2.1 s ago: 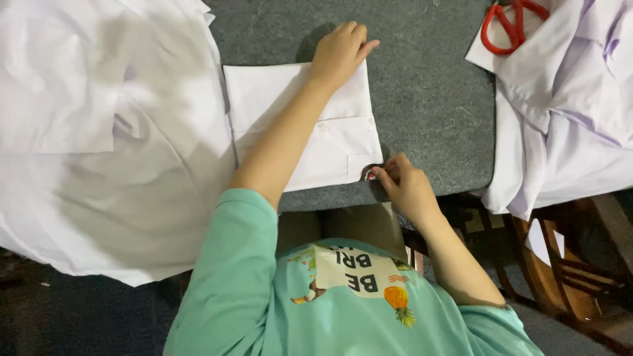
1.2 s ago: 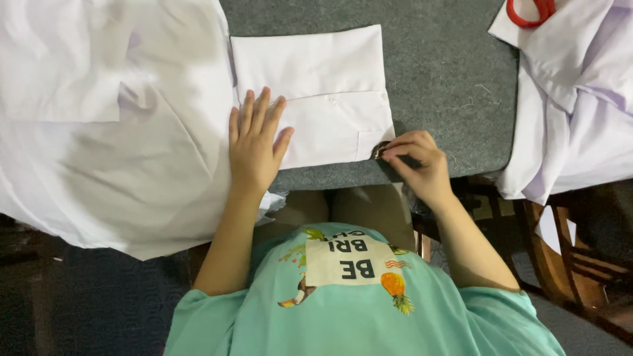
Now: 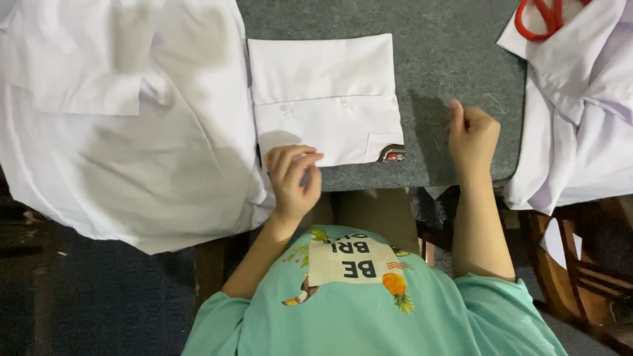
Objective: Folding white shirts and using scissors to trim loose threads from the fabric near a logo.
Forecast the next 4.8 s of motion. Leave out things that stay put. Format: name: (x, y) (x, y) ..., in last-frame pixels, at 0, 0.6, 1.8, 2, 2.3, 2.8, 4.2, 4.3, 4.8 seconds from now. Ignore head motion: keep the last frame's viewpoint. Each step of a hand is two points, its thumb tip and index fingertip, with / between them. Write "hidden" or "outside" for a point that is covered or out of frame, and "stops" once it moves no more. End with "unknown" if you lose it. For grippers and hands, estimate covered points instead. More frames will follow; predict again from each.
folded white shirt with logo: (325, 100) (325, 101) (323, 100) (323, 100) (323, 100) (323, 100) (358, 94) (358, 92) (364, 91)
left hand: (314, 161)/(326, 158) (286, 146)/(294, 141) (377, 160)/(376, 135) (371, 143)/(361, 109) (372, 143)/(363, 107) (328, 117)/(308, 81) (311, 117)/(271, 90) (289, 97)/(244, 80) (304, 112)/(285, 98)
right hand: (450, 105)/(450, 127) (329, 156)/(331, 154) (391, 141)/(378, 119) (387, 134)/(375, 114) (394, 124)/(388, 98) (374, 129)/(386, 105) (424, 66)/(430, 45) (421, 80)/(431, 77) (414, 111)/(419, 111)

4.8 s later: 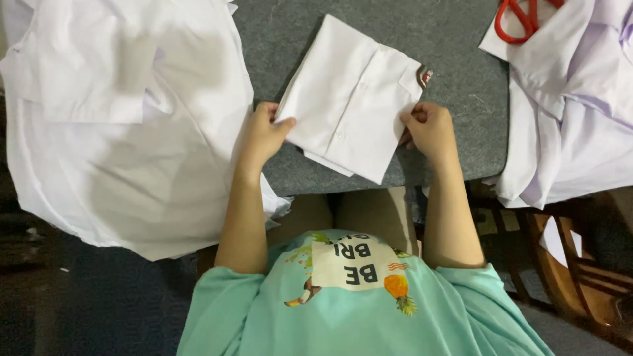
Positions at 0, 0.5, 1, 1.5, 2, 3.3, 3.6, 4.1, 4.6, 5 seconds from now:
folded white shirt with logo: (353, 99) (343, 103) (343, 104) (345, 106) (342, 106) (342, 111) (342, 112) (342, 106) outside (333, 78)
left hand: (297, 121)/(279, 109) (284, 150)/(274, 133) (279, 150)/(283, 143) (275, 154)/(283, 146) (331, 176)/(345, 151) (325, 63)/(297, 36) (308, 99)/(271, 91) (306, 73)/(298, 68) unknown
right hand: (402, 116)/(407, 116) (389, 153)/(394, 167) (387, 164)/(392, 173) (383, 173)/(391, 181) (345, 194)/(341, 156) (356, 73)/(374, 47) (396, 96)/(407, 96) (381, 90)/(388, 89) outside (405, 102)/(395, 98)

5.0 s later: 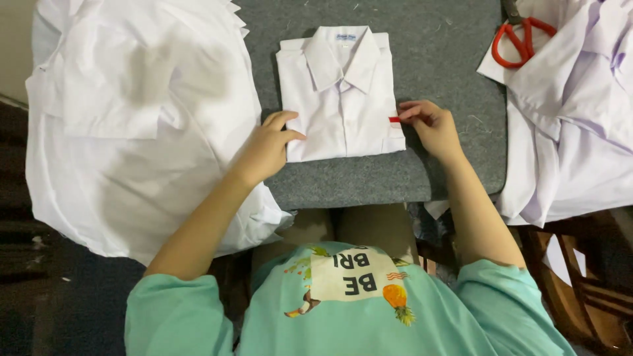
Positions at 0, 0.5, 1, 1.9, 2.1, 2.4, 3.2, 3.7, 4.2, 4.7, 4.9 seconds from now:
left hand: (285, 142)/(299, 138) (296, 146)/(284, 123) (318, 80)/(299, 76) (304, 75)/(296, 80) (311, 64)/(299, 45) (369, 38)/(349, 30) (293, 70)/(268, 69) (288, 84)/(280, 85) (297, 68)/(289, 77) (286, 64)/(274, 58) (288, 70)/(264, 61)
right hand: (408, 120)/(399, 116) (395, 136)/(402, 135) (402, 84)/(398, 87) (385, 58)/(380, 50) (386, 53)/(380, 58) (394, 48)/(388, 51) (394, 65)/(394, 80) (391, 81)/(396, 82) (391, 66)/(393, 76) (390, 65)/(394, 63) (392, 71)/(391, 70)

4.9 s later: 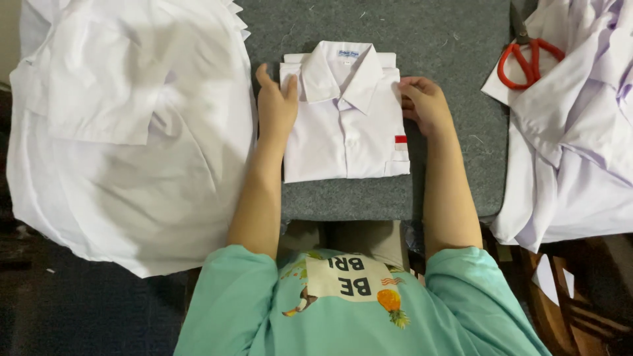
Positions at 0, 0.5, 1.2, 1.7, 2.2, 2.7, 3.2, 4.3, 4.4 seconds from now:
left hand: (291, 77)/(267, 65) (295, 140)/(286, 140) (289, 163)/(279, 143) (290, 177)/(277, 152) (319, 120)/(295, 99) (330, 52)/(323, 46) (378, 41)/(356, 50) (326, 35)/(312, 51) (319, 55)/(304, 65)
right hand: (399, 86)/(398, 84) (400, 133)/(399, 130) (405, 161)/(406, 150) (406, 175)/(408, 163) (405, 122)/(406, 117) (382, 72)/(381, 69) (403, 75)/(398, 71) (400, 63)/(399, 64) (388, 55)/(387, 58)

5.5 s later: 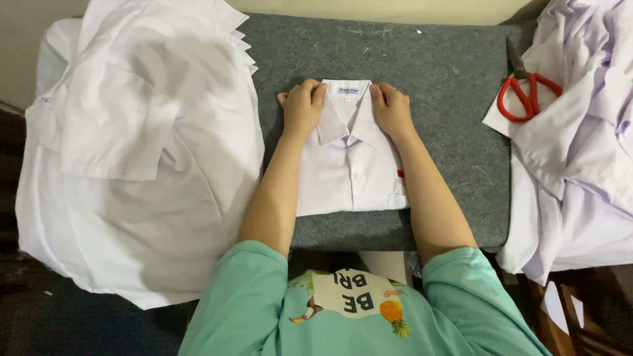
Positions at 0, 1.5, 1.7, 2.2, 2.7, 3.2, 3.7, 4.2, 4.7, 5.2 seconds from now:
folded white shirt with logo: (348, 148) (346, 147) (347, 146) (350, 136) (351, 142) (352, 139) (352, 138) (353, 136) stops
left hand: (326, 85)/(320, 89) (304, 125)/(281, 119) (309, 126)/(290, 125) (312, 131)/(282, 110) (300, 194)/(295, 186) (300, 194)/(295, 191) (308, 125)/(293, 122) (303, 99)/(297, 110) (300, 95)/(297, 98) (299, 90)/(302, 96)
right hand: (374, 86)/(371, 96) (389, 135)/(403, 140) (383, 138)/(397, 144) (401, 130)/(410, 132) (414, 191)/(412, 181) (411, 185)/(413, 182) (416, 169)/(416, 168) (401, 112)/(401, 118) (398, 101)/(400, 105) (398, 99)/(400, 102)

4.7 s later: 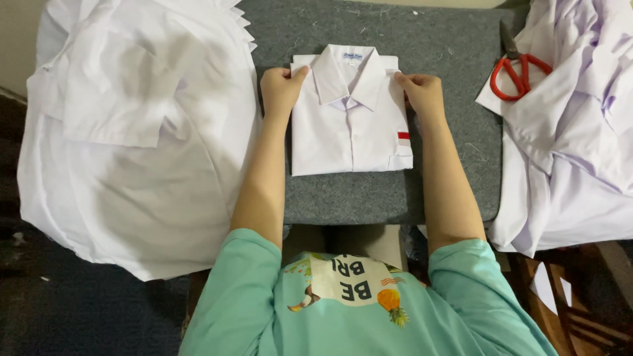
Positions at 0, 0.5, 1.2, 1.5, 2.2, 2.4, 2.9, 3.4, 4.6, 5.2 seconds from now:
left hand: (300, 73)/(297, 77) (299, 69)/(302, 76) (305, 126)/(298, 129) (303, 154)/(291, 151) (306, 171)/(296, 166) (301, 169)/(296, 164) (299, 168)/(285, 154) (298, 164)/(292, 153) (344, 95)/(323, 67) (355, 73)/(348, 54)
right hand: (396, 79)/(399, 84) (396, 78)/(398, 82) (407, 129)/(404, 134) (415, 149)/(415, 149) (408, 167)/(410, 164) (412, 164)/(413, 165) (409, 164)/(413, 157) (415, 162)/(428, 149) (364, 97)/(384, 71) (352, 79)/(351, 55)

